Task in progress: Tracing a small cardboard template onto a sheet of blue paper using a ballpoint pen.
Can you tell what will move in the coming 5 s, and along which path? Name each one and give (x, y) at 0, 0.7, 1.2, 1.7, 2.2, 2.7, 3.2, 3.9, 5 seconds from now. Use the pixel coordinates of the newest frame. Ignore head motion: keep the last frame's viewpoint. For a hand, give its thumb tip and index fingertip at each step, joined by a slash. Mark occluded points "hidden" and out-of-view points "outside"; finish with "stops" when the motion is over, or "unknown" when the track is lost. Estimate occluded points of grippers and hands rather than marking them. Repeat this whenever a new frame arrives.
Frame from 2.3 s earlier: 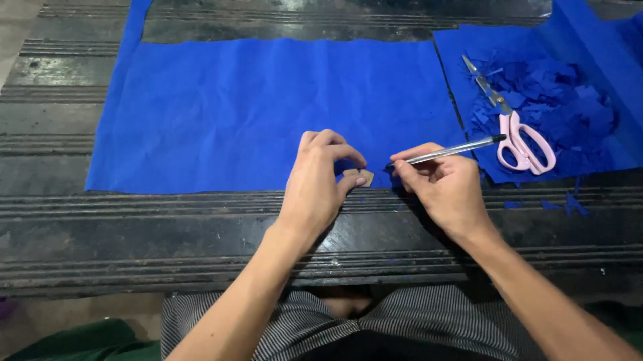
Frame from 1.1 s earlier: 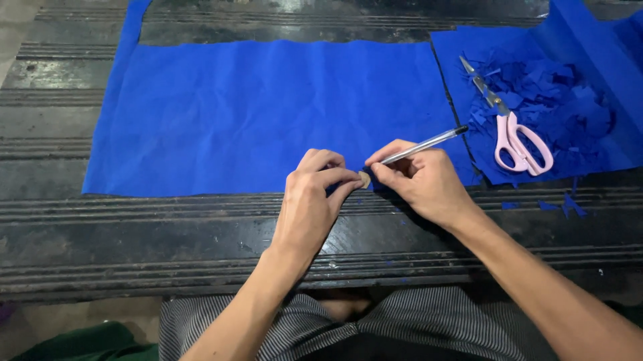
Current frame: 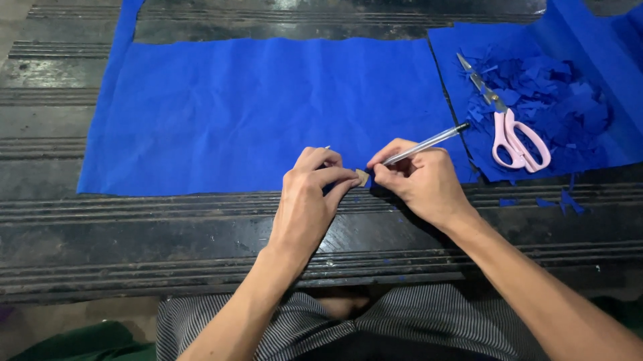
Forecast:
clear ballpoint pen: (419, 146) (413, 124) (395, 131) (396, 131) (391, 128) (383, 119) (383, 120) (387, 120) (370, 128)
left hand: (357, 180)/(356, 178) (360, 178)/(353, 178) (361, 179)/(351, 178) (361, 178)/(351, 179) (362, 178)/(350, 179) (361, 178)/(349, 179) (361, 177)/(349, 179) (361, 178)/(350, 178) (354, 197)/(347, 181)
right hand: (371, 169)/(371, 162) (373, 143)/(366, 142) (355, 156)/(354, 157) (356, 156)/(353, 159) (356, 156)/(355, 162) (355, 152)/(358, 155) (355, 150)/(357, 153) (358, 150)/(362, 154) (338, 152)/(338, 158)

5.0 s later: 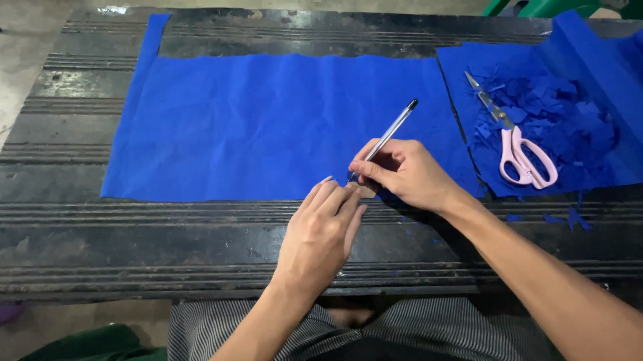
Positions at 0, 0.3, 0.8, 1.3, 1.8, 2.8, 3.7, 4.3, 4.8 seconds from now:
clear ballpoint pen: (384, 139) (386, 134) (389, 135) (389, 135) (390, 135) (415, 197) (429, 205) (381, 222) (372, 234)
left hand: (367, 206)/(361, 190) (364, 203)/(361, 188) (365, 202)/(364, 187) (364, 201)/(364, 188) (363, 200)/(364, 187) (364, 204)/(364, 191) (360, 192)/(362, 178) (357, 187)/(358, 175) (359, 187)/(355, 173)
right hand: (352, 162)/(352, 168) (356, 160)/(357, 166) (358, 159)/(359, 166) (356, 160)/(360, 169) (357, 160)/(360, 166) (378, 195)/(383, 176) (393, 187)/(384, 174) (357, 199)/(359, 203) (353, 204)/(355, 211)

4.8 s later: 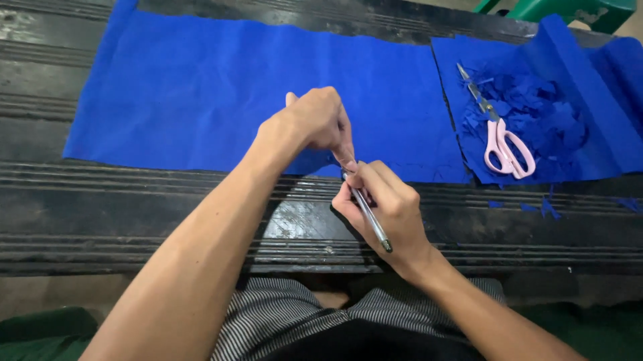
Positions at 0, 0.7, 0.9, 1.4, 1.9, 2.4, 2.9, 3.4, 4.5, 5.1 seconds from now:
clear ballpoint pen: (367, 212) (358, 221) (352, 214) (347, 214) (353, 212) (354, 212) (364, 224) (363, 225) (438, 176) (431, 157)
small cardboard template: (351, 171) (352, 169) (350, 166) (350, 168) (350, 169) (350, 170) (358, 171) (356, 171) (350, 153) (333, 145)
left hand: (351, 168)/(349, 153) (350, 167)/(348, 150) (348, 163)/(348, 148) (348, 162)/(346, 145) (346, 162)/(347, 147) (345, 163)/(348, 151) (350, 170)/(352, 157) (355, 174)/(350, 159) (336, 125)/(352, 111) (333, 151)/(330, 137)
right hand: (348, 181)/(352, 187) (344, 185)/(348, 200) (340, 181)/(347, 196) (337, 179)/(344, 194) (347, 182)/(346, 191) (349, 182)/(350, 194) (347, 191)/(353, 203) (344, 187)/(352, 199) (402, 157)/(400, 150) (384, 167)/(380, 155)

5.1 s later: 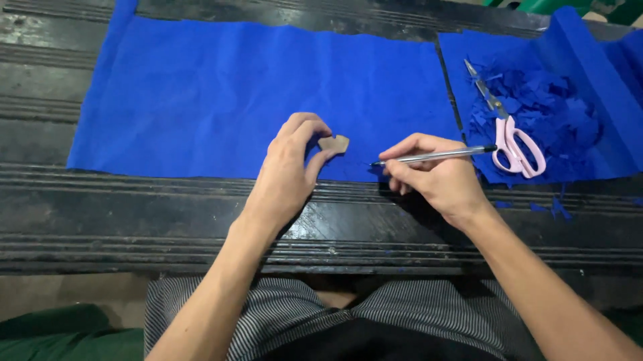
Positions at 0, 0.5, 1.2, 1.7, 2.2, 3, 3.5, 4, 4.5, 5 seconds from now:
clear ballpoint pen: (434, 155) (438, 171) (436, 174) (437, 173) (436, 170) (435, 173) (428, 152) (408, 156) (400, 159) (399, 154)
small cardboard template: (334, 144) (335, 149) (335, 148) (337, 146) (340, 167) (348, 178) (342, 180) (323, 152) stops
left hand: (334, 150)/(330, 136) (330, 157)/(332, 145) (328, 157)/(332, 144) (332, 156)/(336, 143) (345, 169)/(334, 162) (346, 169)/(344, 147) (353, 187)/(333, 146) (329, 166)/(314, 154) stops
right hand: (385, 166)/(382, 154) (385, 173)/(392, 168) (383, 171)/(388, 169) (385, 171)/(390, 168) (385, 169)/(390, 167) (384, 170)/(388, 167) (380, 154)/(381, 156) (359, 162)/(362, 154) (352, 161)/(353, 154) (353, 161)/(355, 154)

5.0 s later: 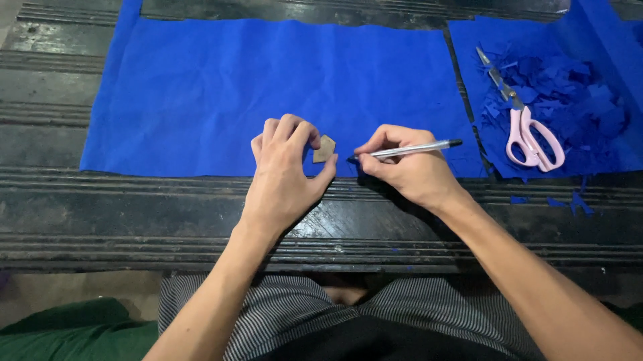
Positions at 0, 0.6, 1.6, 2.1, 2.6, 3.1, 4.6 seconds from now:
clear ballpoint pen: (405, 150) (405, 151) (412, 156) (414, 152) (415, 156) (441, 155) (426, 153)
right hand: (357, 159)/(359, 151) (360, 156)/(358, 149) (362, 167)/(365, 158) (364, 166)/(366, 157) (359, 174)/(365, 167) (384, 158)/(388, 147) (371, 159)/(378, 154)

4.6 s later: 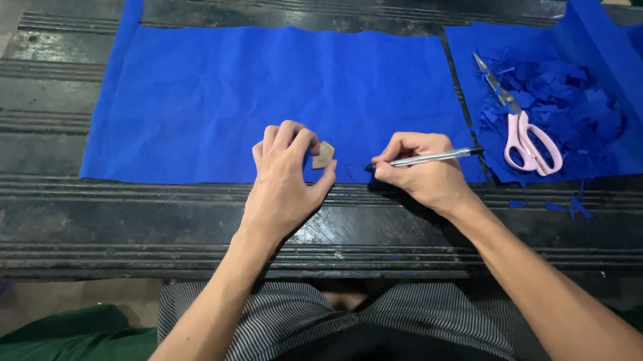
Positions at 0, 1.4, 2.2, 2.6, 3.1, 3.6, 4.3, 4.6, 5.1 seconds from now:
clear ballpoint pen: (424, 158) (450, 157) (448, 155) (445, 156) (444, 160) (450, 158) (449, 159) (447, 162) (459, 158)
right hand: (369, 164)/(377, 160) (396, 163)/(399, 153) (392, 165)/(398, 155) (391, 164)/(395, 157) (389, 165)/(395, 158) (392, 167)/(400, 160) (392, 163)/(401, 158) (391, 165)/(399, 159) (399, 157)/(407, 153)

